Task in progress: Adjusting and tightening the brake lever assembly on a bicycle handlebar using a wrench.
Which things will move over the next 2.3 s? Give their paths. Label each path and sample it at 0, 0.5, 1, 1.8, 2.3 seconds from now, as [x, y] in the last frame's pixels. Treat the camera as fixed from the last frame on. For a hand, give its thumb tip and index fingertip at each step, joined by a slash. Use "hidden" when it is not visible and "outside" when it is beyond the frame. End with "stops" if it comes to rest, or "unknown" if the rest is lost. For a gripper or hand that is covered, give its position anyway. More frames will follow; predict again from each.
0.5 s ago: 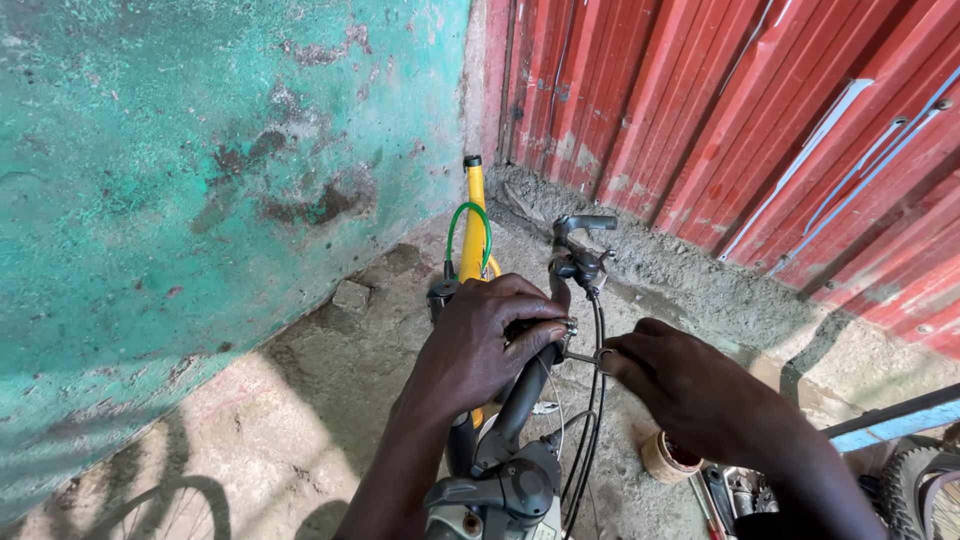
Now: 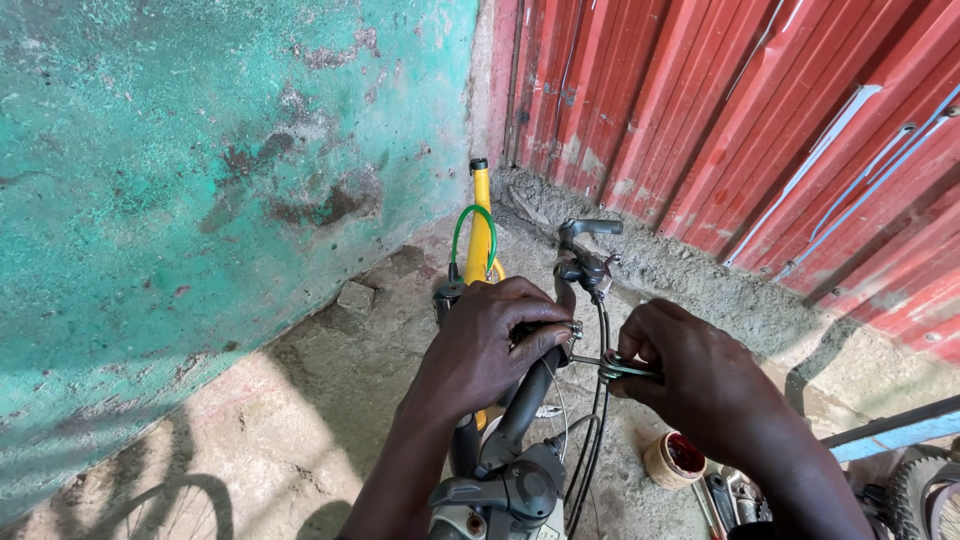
folding hex wrench set: [624, 368] [627, 365] [648, 410] [632, 383] [631, 374]
right hand: [616, 388]/[632, 362] [606, 382]/[638, 386] [614, 362]/[586, 386] [620, 367]/[622, 405] [612, 389]/[635, 381]

